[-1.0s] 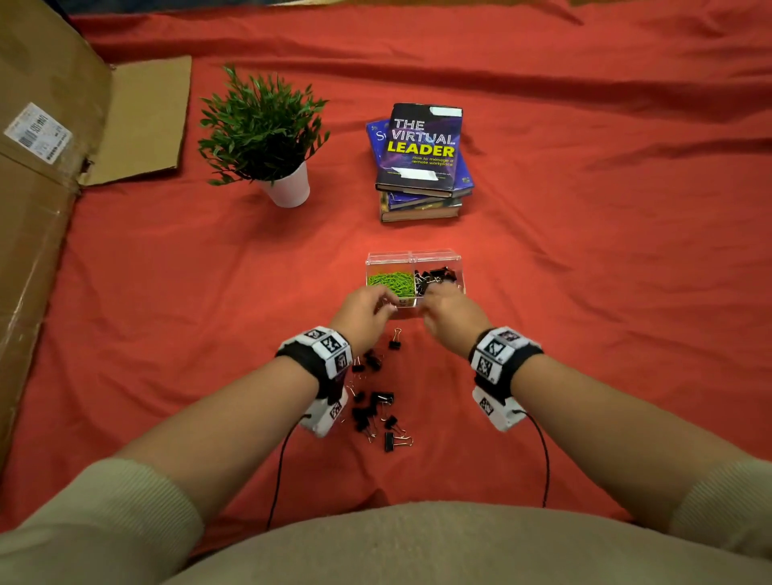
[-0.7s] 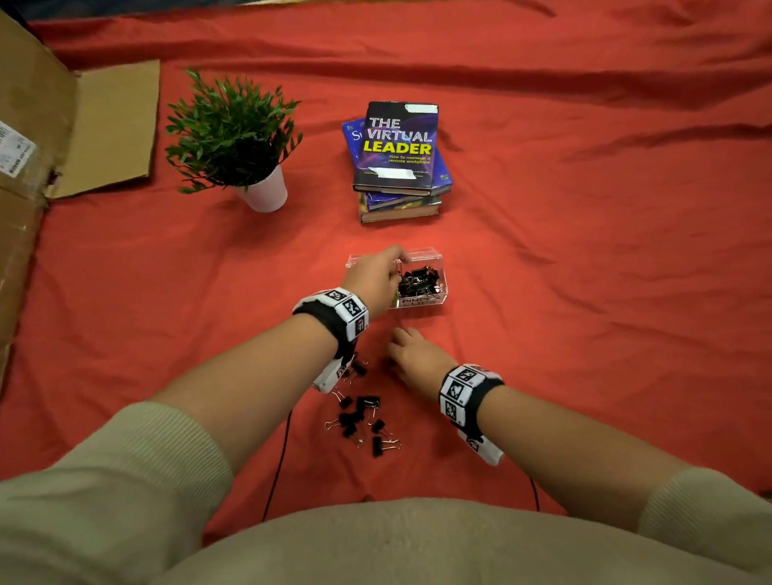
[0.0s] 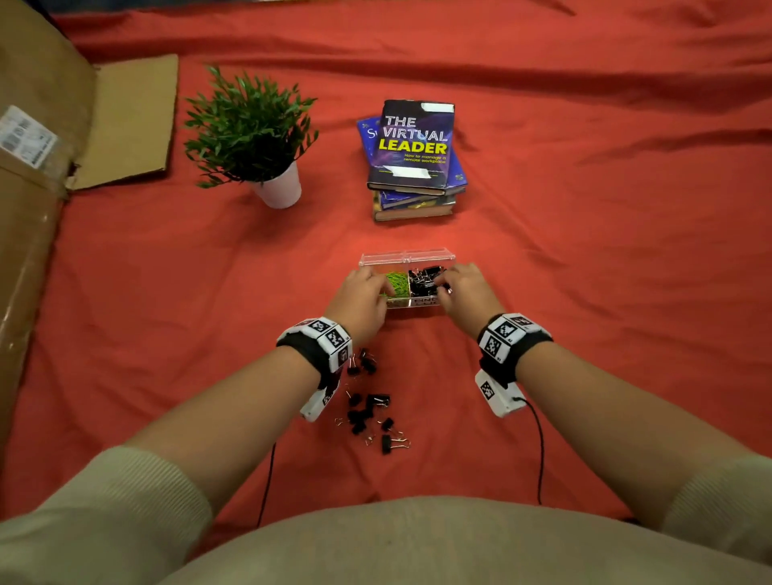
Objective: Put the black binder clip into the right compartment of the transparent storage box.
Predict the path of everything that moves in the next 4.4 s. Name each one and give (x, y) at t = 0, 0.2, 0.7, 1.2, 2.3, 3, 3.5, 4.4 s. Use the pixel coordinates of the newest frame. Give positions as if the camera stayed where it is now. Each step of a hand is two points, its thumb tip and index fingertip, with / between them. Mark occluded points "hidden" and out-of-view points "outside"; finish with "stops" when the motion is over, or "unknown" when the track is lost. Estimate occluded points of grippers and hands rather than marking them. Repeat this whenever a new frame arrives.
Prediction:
black binder clip: (368, 362) (368, 362) hidden hidden (432, 277) hidden hidden hidden
black binder clip: (378, 399) (378, 399) (378, 399) (378, 399) (378, 399) (414, 387) (439, 273) hidden
black binder clip: (355, 399) (355, 399) (355, 399) hidden (361, 378) (433, 265) hidden hidden
left hand: (382, 298)/(391, 295) (355, 355)/(359, 345) (350, 386)/(347, 375) (353, 405)/(357, 391) (361, 383)/(366, 376) (430, 270)/(438, 265) (413, 289)/(415, 264) (361, 435)/(361, 411)
right hand: (443, 288)/(439, 284) (431, 296)/(427, 287) (376, 377)/(369, 365) (385, 385)/(368, 379) (431, 287)/(427, 273) (412, 391)/(412, 379) (442, 280)/(439, 275) (389, 452)/(383, 426)

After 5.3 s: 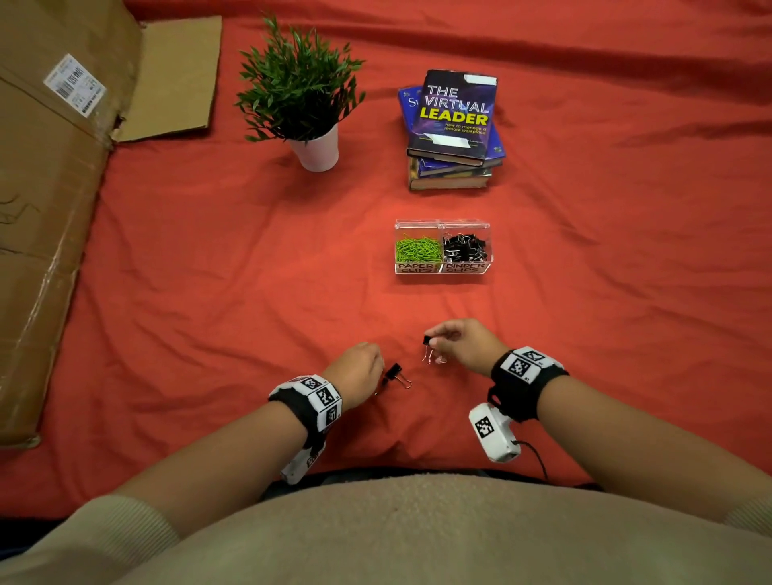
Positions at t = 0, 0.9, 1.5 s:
black binder clip: hidden (398, 288) (469, 227)
black binder clip: (393, 372) (404, 369) (465, 312)
left hand: (378, 360)/(380, 368) (401, 291)/(406, 288) (465, 225)/(474, 222)
right hand: (431, 344)/(426, 341) (405, 369)/(404, 358) (461, 318)/(452, 316)

